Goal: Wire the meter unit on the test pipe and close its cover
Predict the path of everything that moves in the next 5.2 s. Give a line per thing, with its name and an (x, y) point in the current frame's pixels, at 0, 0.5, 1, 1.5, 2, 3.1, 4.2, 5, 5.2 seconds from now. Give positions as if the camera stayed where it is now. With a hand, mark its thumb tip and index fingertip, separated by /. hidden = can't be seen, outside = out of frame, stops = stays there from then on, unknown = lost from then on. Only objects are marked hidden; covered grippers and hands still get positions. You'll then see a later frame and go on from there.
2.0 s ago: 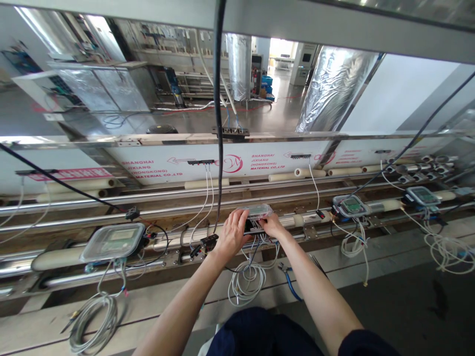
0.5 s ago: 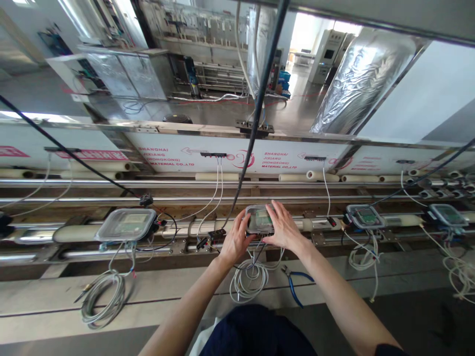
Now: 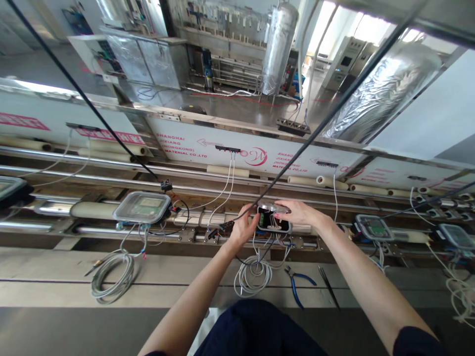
left hand: (257, 216)/(256, 207) (258, 213)/(261, 206) (260, 216)/(260, 216) (262, 214)/(258, 201) (262, 215)/(259, 201) (260, 220)/(259, 199) (260, 219)/(263, 204) (261, 207)/(263, 199) (259, 207)/(263, 201)

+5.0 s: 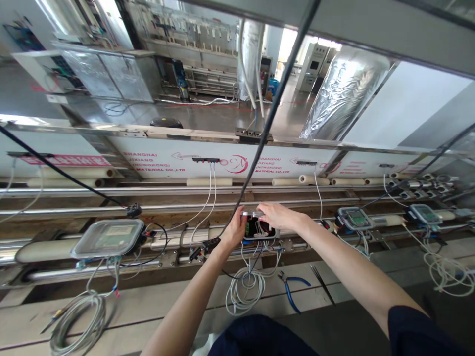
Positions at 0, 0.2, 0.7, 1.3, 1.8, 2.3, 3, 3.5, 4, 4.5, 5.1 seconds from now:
meter unit cover with green display: (255, 213) (253, 217) (251, 209) (251, 209) (250, 208) (251, 212) (250, 217) (248, 220) (253, 222) (260, 221) (260, 223)
left hand: (244, 217)/(245, 208) (242, 217)/(246, 209) (241, 217)/(245, 211) (240, 218)/(246, 210) (240, 217)/(247, 211) (241, 217)/(247, 211) (246, 226)/(247, 221) (243, 227)/(239, 217) (251, 241)/(255, 219) (253, 241)/(255, 224) (251, 241)/(255, 231)
right hand: (260, 219)/(258, 215) (255, 227)/(252, 214) (250, 213)/(255, 213) (252, 212)/(258, 212) (250, 213)/(257, 213) (252, 217)/(255, 214) (252, 221)/(255, 218) (252, 223)/(256, 219) (253, 226)/(256, 221) (275, 243)/(275, 214) (276, 231)/(275, 226)

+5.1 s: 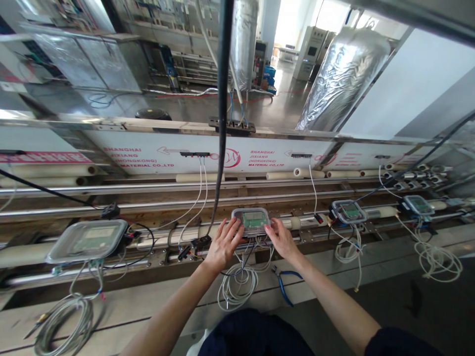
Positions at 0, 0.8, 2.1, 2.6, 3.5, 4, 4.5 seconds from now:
meter unit cover with green display: (251, 220) (250, 221) (251, 222) (251, 220) (251, 227) (254, 236) (254, 234)
left hand: (241, 239)/(245, 228) (238, 231)/(232, 229) (238, 231)/(239, 236) (239, 230)/(240, 234) (261, 234)/(263, 236) (262, 233)/(259, 234) (263, 234)/(256, 235)
right hand: (267, 228)/(266, 222) (263, 227)/(263, 232) (264, 227)/(262, 243) (263, 228)/(264, 241) unknown

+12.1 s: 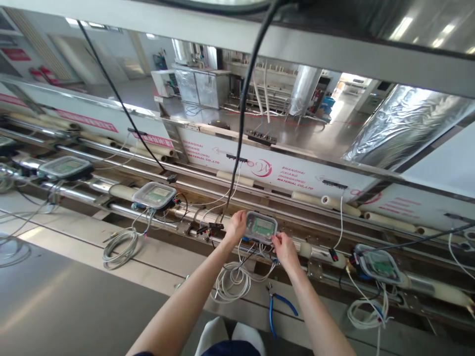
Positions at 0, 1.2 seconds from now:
left hand: (244, 214)/(247, 216) (245, 227)/(247, 228)

